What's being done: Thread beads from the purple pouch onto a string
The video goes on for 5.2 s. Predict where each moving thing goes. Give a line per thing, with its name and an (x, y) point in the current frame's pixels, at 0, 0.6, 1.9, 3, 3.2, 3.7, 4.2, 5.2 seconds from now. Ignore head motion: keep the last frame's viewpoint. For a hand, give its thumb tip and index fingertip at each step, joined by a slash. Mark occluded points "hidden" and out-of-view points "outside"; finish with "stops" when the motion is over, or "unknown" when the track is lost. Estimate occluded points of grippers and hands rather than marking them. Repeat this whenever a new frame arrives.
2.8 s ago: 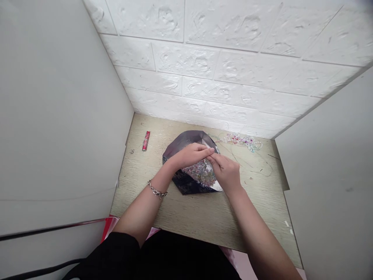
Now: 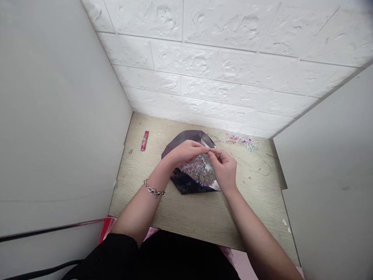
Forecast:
left hand: (211, 149)/(208, 156) (203, 148)/(201, 152) (208, 145)/(205, 151) (211, 148)/(208, 157) (212, 147)/(206, 157) (210, 148)/(210, 154) (202, 150)/(208, 150) (207, 150)/(210, 147)
right hand: (210, 153)/(208, 152) (213, 150)/(211, 149) (213, 150)/(211, 148) (211, 152)/(210, 151) (210, 153)/(208, 153) (223, 146)/(213, 148) (209, 153)/(209, 151) (202, 161)/(198, 158)

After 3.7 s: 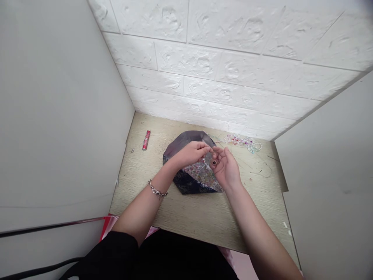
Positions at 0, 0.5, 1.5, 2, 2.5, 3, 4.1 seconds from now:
left hand: (212, 149)/(212, 155) (204, 151)/(210, 151) (209, 151)/(211, 148) (211, 145)/(214, 156) (206, 155)/(211, 146) (217, 157)/(222, 158) (215, 152)/(216, 154)
right hand: (224, 147)/(214, 149) (210, 153)/(210, 151) (203, 161)/(199, 158) (206, 157)/(202, 155) (235, 148)/(220, 145) (239, 147)/(219, 143) (221, 150)/(216, 147)

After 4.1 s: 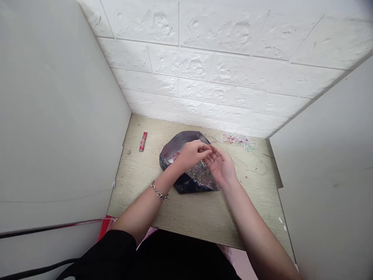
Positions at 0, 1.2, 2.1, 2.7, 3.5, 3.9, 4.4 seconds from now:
left hand: (210, 152)/(211, 153) (201, 149)/(203, 143) (208, 146)/(207, 150) (208, 151)/(207, 154) (209, 151)/(208, 154) (206, 150)/(206, 154) (206, 150)/(206, 154)
right hand: (216, 149)/(211, 146) (210, 151)/(209, 150) (215, 146)/(216, 146) (212, 150)/(212, 147) (212, 149)/(211, 147) (210, 149)/(210, 148) (209, 150)/(207, 148)

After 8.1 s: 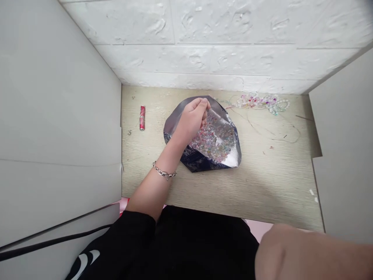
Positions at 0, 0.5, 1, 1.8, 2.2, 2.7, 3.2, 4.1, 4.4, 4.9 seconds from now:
thin beading string: (212, 108) (215, 106) (215, 105) (223, 122) (224, 125) (224, 124) (225, 122) (220, 124) (216, 122) (218, 119)
left hand: (207, 96)/(210, 106) (210, 97)/(211, 109) (211, 100)/(211, 99) (221, 125)/(219, 131) (224, 128)/(218, 131) (222, 123)/(217, 131) (224, 123)/(219, 130) (217, 126)/(215, 132) (212, 122)/(212, 126) (217, 121)/(215, 126)

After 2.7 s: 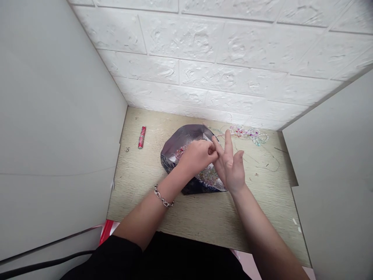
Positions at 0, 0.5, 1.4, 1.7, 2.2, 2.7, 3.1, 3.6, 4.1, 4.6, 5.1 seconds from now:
thin beading string: (217, 152) (218, 151) (213, 152) (210, 150) (211, 148) (187, 116) (185, 115) (184, 116) (183, 116) (206, 134) (204, 134)
left hand: (215, 152)/(211, 158) (216, 152)/(212, 157) (211, 154)/(208, 159) (206, 150)/(206, 154) (210, 150)/(208, 154) (184, 116)/(185, 118) (180, 116)/(182, 119) (180, 116)/(182, 119) (178, 115)/(180, 119) (206, 132)/(204, 140) (205, 134)/(204, 141)
right hand: (244, 147)/(226, 131) (248, 148)/(228, 130) (245, 147)/(220, 132) (233, 149)/(219, 134) (211, 154)/(209, 147) (204, 158)/(204, 160) (192, 169)/(190, 170) (205, 155)/(203, 156) (201, 162)/(204, 171) (228, 149)/(224, 152) (225, 155)/(216, 154)

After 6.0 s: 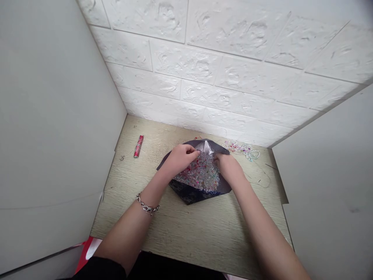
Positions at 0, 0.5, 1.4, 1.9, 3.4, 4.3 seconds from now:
thin beading string: (200, 152) (202, 154) (209, 162) (207, 163) (207, 165) (210, 160)
left hand: (200, 152)/(197, 158) (202, 154)/(200, 159) (207, 164)/(208, 168) (202, 166)/(197, 167) (203, 169)/(198, 170) (210, 159)/(207, 165)
right hand: (218, 161)/(215, 163) (215, 160)/(212, 161) (215, 164)/(212, 160) (211, 166)/(208, 162) (208, 168)/(204, 167) (216, 163)/(211, 167)

